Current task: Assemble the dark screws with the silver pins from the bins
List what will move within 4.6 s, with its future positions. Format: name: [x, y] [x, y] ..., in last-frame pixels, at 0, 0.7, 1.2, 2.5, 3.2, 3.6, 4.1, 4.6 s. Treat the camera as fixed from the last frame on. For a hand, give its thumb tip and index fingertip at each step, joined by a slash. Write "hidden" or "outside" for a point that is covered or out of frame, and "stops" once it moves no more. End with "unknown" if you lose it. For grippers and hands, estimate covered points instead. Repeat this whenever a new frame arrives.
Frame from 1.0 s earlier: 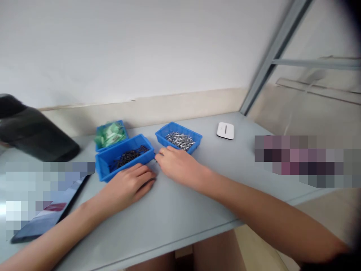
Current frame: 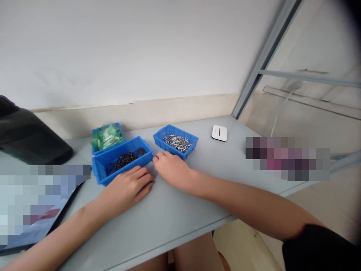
dark screw: hidden hidden hidden [149, 164] [143, 163] [143, 169] stops
left hand: [152, 182]/[154, 182] [153, 179]/[154, 180] [155, 179]/[154, 182] [147, 168]/[147, 169] [142, 166]/[142, 163] [139, 171]/[142, 170] [146, 181]/[152, 182] [145, 174]/[147, 175]
right hand: [161, 163]/[157, 164] [167, 168]/[163, 171] [161, 172]/[157, 174] [153, 166]/[156, 169] [154, 168]/[147, 168] [160, 180]/[145, 179] [158, 177]/[147, 182] [154, 173]/[149, 172]

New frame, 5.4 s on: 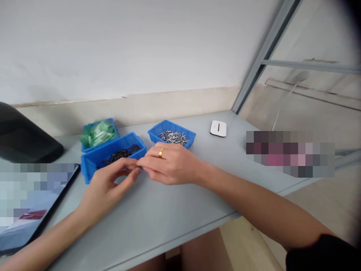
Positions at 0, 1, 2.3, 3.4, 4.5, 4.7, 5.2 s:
dark screw: hidden hidden hidden [136, 163] [144, 178] [139, 175] [140, 166]
left hand: [138, 171]/[140, 170] [137, 170]/[137, 169] [109, 150]/[111, 145] [136, 167]/[141, 167] [142, 179]/[144, 185] [142, 176]/[142, 185] [141, 169]/[141, 181]
right hand: [147, 166]/[140, 164] [140, 171]/[143, 172] [146, 167]/[148, 165] [141, 168]/[133, 158] [150, 176]/[147, 178] [150, 174]/[151, 176] [142, 170]/[148, 172]

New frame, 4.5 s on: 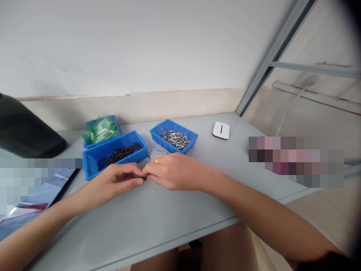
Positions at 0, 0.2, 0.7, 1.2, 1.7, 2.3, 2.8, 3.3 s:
dark screw: [144, 178] [140, 175] [141, 166] [147, 173] [144, 168] [141, 187] [141, 193] [146, 176]
left hand: [142, 179]/[145, 185] [142, 176]/[142, 185] [141, 169]/[142, 181] [145, 177]/[142, 186] [139, 170]/[140, 172] [143, 182]/[141, 186] [145, 186]/[142, 192] [145, 178]/[144, 186]
right hand: [151, 176]/[148, 178] [150, 174]/[151, 176] [143, 171]/[148, 172] [155, 168]/[153, 172] [144, 171]/[148, 170] [147, 176]/[140, 179] [144, 183]/[138, 189] [152, 177]/[152, 176]

